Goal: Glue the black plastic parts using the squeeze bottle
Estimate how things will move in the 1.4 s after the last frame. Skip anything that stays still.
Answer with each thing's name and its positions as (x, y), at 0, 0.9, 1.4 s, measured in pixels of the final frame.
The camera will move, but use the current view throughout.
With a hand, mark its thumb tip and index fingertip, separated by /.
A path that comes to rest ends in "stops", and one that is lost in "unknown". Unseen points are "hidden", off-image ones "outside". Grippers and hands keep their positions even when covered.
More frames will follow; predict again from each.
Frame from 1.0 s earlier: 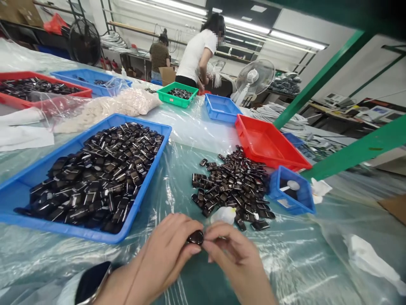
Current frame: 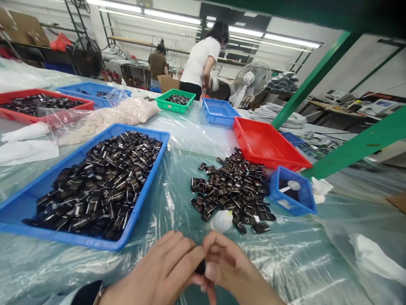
left hand: (203, 273)/(211, 254) (176, 193)/(176, 183) (175, 183)/(173, 168)
right hand: (208, 266)/(205, 258) (221, 234)/(221, 219) (231, 229)/(230, 215)

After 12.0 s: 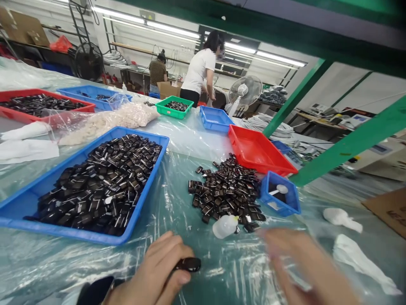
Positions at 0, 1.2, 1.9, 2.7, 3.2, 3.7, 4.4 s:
translucent squeeze bottle with yellow nozzle: (225, 226) (225, 226) (225, 226) (225, 226) (227, 231) (239, 238) (235, 242)
small black plastic part: (188, 265) (184, 259) (197, 271) (153, 190) hidden hidden hidden
small black plastic part: hidden hidden hidden hidden hidden (192, 217) (185, 237)
left hand: (185, 276)/(191, 269) (182, 263)/(192, 263) (191, 266)/(183, 290) (153, 193)/(154, 190) (201, 205)/(201, 197) (196, 215)/(197, 226) (198, 237)/(183, 246)
right hand: (267, 253)/(257, 237) (203, 249)/(210, 255) (208, 275)/(209, 269) (282, 230)/(288, 210) (222, 237)/(221, 224) (231, 239)/(224, 223) (234, 244)/(219, 233)

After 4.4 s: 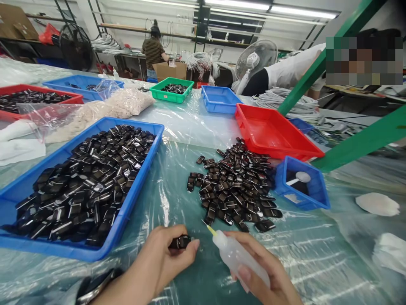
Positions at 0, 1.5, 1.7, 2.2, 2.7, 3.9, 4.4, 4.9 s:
translucent squeeze bottle with yellow nozzle: (241, 258) (244, 263) (246, 265) (247, 266) (246, 265) (245, 263) (246, 264) (235, 231)
small black plastic part: (180, 242) (193, 247) (193, 249) (194, 251) (194, 251) (194, 252) (194, 251) (180, 235)
left hand: (197, 241)/(177, 254) (191, 249)/(204, 241) (192, 249)/(204, 240) (192, 254)/(204, 243) (190, 256)/(205, 237) (189, 256)/(204, 240) (191, 257)/(205, 242) (174, 234)/(184, 233)
right hand: (239, 259)/(222, 239) (233, 271)/(227, 246) (233, 276)/(225, 247) (235, 279)/(227, 248) (235, 281)/(227, 249) (234, 280)/(228, 245) (235, 283)/(229, 244) (230, 234)/(227, 216)

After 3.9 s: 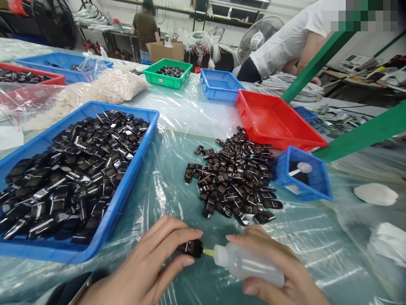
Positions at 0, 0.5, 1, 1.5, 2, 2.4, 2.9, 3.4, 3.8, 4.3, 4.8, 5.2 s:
translucent squeeze bottle with yellow nozzle: (249, 263) (249, 263) (236, 225) (225, 220) (225, 220) (225, 220) (225, 220) (222, 217) (224, 223) (228, 224) (240, 239) (245, 243)
small black plastic part: (192, 248) (191, 248) (176, 231) (179, 233) (186, 246) (188, 255) (175, 244) hidden hidden hidden hidden hidden
small black plastic part: (188, 175) (188, 175) (188, 175) (188, 175) (188, 175) (188, 175) (188, 175) (188, 189) (187, 202) (186, 226) (180, 221) (181, 228)
left hand: (187, 252)/(203, 236) (189, 254)/(203, 238) (170, 230)/(181, 229) (174, 237)/(189, 231) (180, 253)/(191, 232) (183, 259)/(194, 237) (142, 253)/(166, 224) (189, 189)/(195, 176) (196, 194)/(195, 187) (184, 223)/(188, 229) (183, 222)/(187, 228) (182, 231)/(194, 221)
right hand: (235, 277)/(229, 241) (235, 278)/(230, 240) (230, 228)/(227, 209) (200, 246)/(185, 233) (208, 253)/(204, 255) (203, 255)/(202, 257) (214, 276)/(211, 245) (224, 225)/(222, 209) (228, 232)/(225, 212) (232, 230)/(228, 210) (245, 245)/(231, 214) (242, 248)/(235, 227)

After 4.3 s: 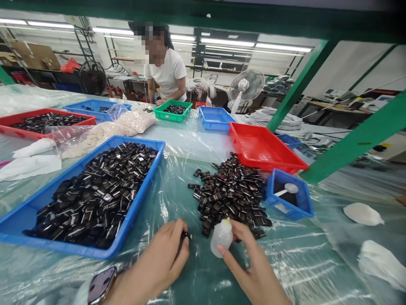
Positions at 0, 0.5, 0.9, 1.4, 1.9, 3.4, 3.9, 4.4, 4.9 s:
translucent squeeze bottle with yellow nozzle: (221, 238) (229, 247) (232, 250) (231, 252) (233, 254) (232, 260) (232, 260) (234, 256) (235, 258)
small black plastic part: (185, 236) (180, 231) (181, 233) (182, 236) (183, 239) (186, 249) (184, 246) (188, 243) (189, 244)
left hand: (184, 234)/(187, 239) (182, 232)/(186, 238) (181, 236)/(191, 230) (183, 241)/(194, 232) (182, 247)/(193, 236) (189, 259)/(197, 246) (191, 254)/(197, 240) (183, 250)/(196, 234) (184, 251)/(197, 237)
right hand: (223, 240)/(221, 224) (229, 247)/(221, 226) (227, 250)/(225, 236) (225, 255)/(222, 238) (228, 259)/(222, 238) (226, 270)/(219, 244) (227, 271)/(219, 243) (228, 263)/(220, 239) (230, 269)/(223, 243)

